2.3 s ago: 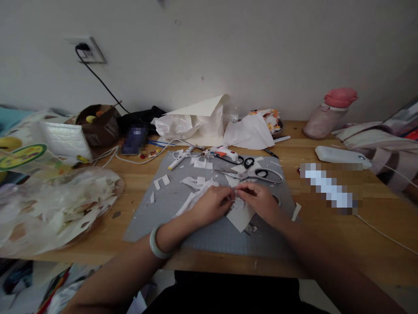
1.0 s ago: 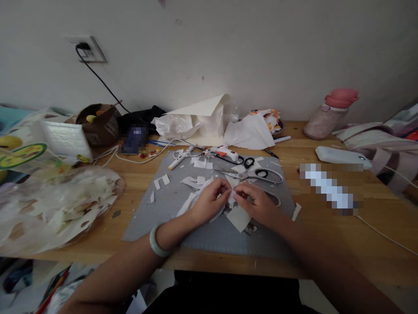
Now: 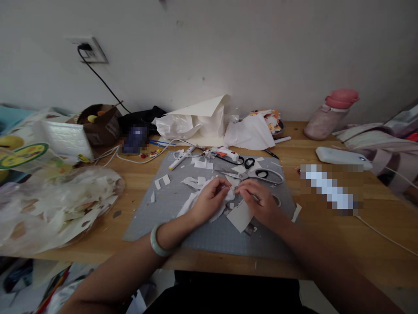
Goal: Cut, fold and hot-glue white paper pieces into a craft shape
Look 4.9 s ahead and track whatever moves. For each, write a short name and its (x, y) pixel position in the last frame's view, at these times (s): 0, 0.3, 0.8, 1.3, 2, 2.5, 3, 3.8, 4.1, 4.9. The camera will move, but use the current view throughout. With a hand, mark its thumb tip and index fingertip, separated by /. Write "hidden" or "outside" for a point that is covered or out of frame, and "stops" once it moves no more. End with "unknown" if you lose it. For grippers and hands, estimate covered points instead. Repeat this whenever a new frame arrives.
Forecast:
small folded white paper piece: (233, 188) (232, 190) (233, 189) (233, 191) (232, 189) (231, 188) (231, 189) (223, 187) (222, 189) (217, 182)
white and orange hot glue gun: (227, 155) (227, 155) (227, 155) (227, 155) (227, 155) (227, 155) (227, 155) (227, 155) (225, 152) (264, 121)
left hand: (228, 188)/(230, 187) (228, 189)/(230, 188) (228, 188)/(230, 188) (230, 190)/(232, 190) (228, 188)/(229, 187) (226, 186)/(227, 185) (230, 188)/(230, 186) (225, 189)/(227, 185) (228, 192)/(228, 187) (220, 180)/(223, 178)
right hand: (242, 191)/(236, 195) (238, 195)/(232, 197) (237, 193)/(235, 191) (236, 196)/(236, 198) (241, 198)/(230, 195) (240, 197)/(231, 194) (235, 200)/(227, 195) (241, 173)/(237, 170) (227, 152)/(234, 151) (259, 132)/(264, 131)

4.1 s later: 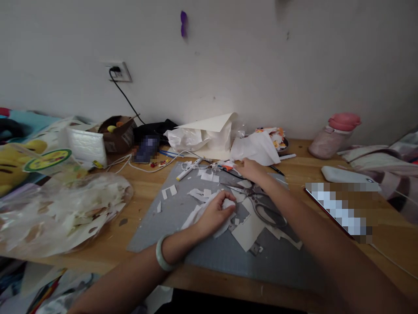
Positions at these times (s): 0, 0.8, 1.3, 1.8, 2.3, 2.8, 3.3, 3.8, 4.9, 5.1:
small folded white paper piece: (228, 203) (224, 196) (218, 183) (218, 183) (218, 182) (217, 182) (218, 182) (218, 183) stops
white and orange hot glue gun: (231, 167) (271, 141) (271, 173) (259, 176) (254, 178) stops
left hand: (234, 207)/(234, 202) (227, 195)/(230, 192) (219, 185)/(216, 178) (217, 183)/(213, 178) (217, 182)/(216, 178) (215, 182)/(214, 177) (215, 182)/(214, 177) stops
right hand: (234, 167)/(239, 166) (266, 151)/(271, 149) (253, 184)/(265, 179) (249, 188)/(260, 186) (249, 189)/(256, 186) (254, 190)/(257, 188) (256, 190)/(259, 191) stops

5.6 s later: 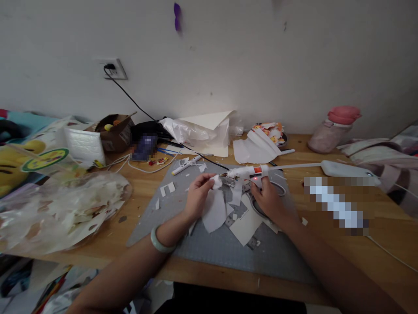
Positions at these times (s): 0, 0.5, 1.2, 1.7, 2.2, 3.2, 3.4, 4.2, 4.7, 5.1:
small folded white paper piece: (216, 181) (217, 181) (216, 181) (215, 179) (216, 180) hidden hidden hidden (225, 197) (225, 191)
white and orange hot glue gun: (251, 173) (252, 173) (252, 173) (251, 173) (256, 170) (267, 167) stops
left hand: (215, 181)/(215, 176) (216, 181)/(214, 177) (215, 180)/(212, 177) (214, 178)/(210, 176) (214, 180)/(212, 177) (224, 197)/(230, 201) (224, 198)/(230, 201) (226, 210)/(231, 198) (223, 200)/(227, 199) (225, 195)/(225, 195)
right hand: (253, 184)/(256, 186) (251, 183)/(255, 184) (248, 184)/(254, 183) (248, 184)/(253, 182) (249, 182)/(256, 179) (255, 177)/(263, 172) stops

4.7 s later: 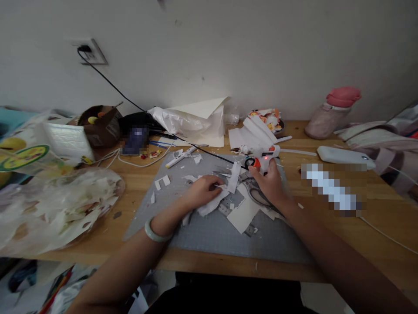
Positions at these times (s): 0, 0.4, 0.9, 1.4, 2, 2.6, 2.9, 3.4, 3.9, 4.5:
small folded white paper piece: (222, 188) (221, 181) (222, 179) (225, 179) (219, 174) (230, 188) stops
white and orange hot glue gun: (263, 155) (262, 153) (245, 155) (240, 161) stops
left hand: (220, 190)/(224, 189) (221, 186)/(221, 185) (225, 183)/(222, 183) (226, 184)/(226, 184) (223, 178)/(221, 177) (234, 194)/(230, 192) stops
right hand: (251, 166)/(259, 160) (250, 163)/(258, 159) (243, 161)/(245, 166) (241, 183)/(243, 188) (241, 191)/(236, 194) (236, 193)/(235, 192) stops

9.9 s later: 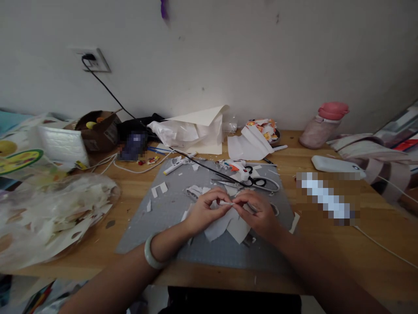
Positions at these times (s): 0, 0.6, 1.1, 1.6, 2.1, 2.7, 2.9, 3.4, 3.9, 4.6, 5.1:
right hand: (235, 205)/(233, 206) (234, 204)/(235, 208) (234, 206)/(233, 207) (248, 191)/(249, 205) (239, 197)/(233, 193) (233, 204)/(234, 206) (234, 204)/(232, 205) (234, 205)/(232, 205) (234, 206)/(233, 206) (231, 208)/(231, 207) (231, 208)/(230, 209)

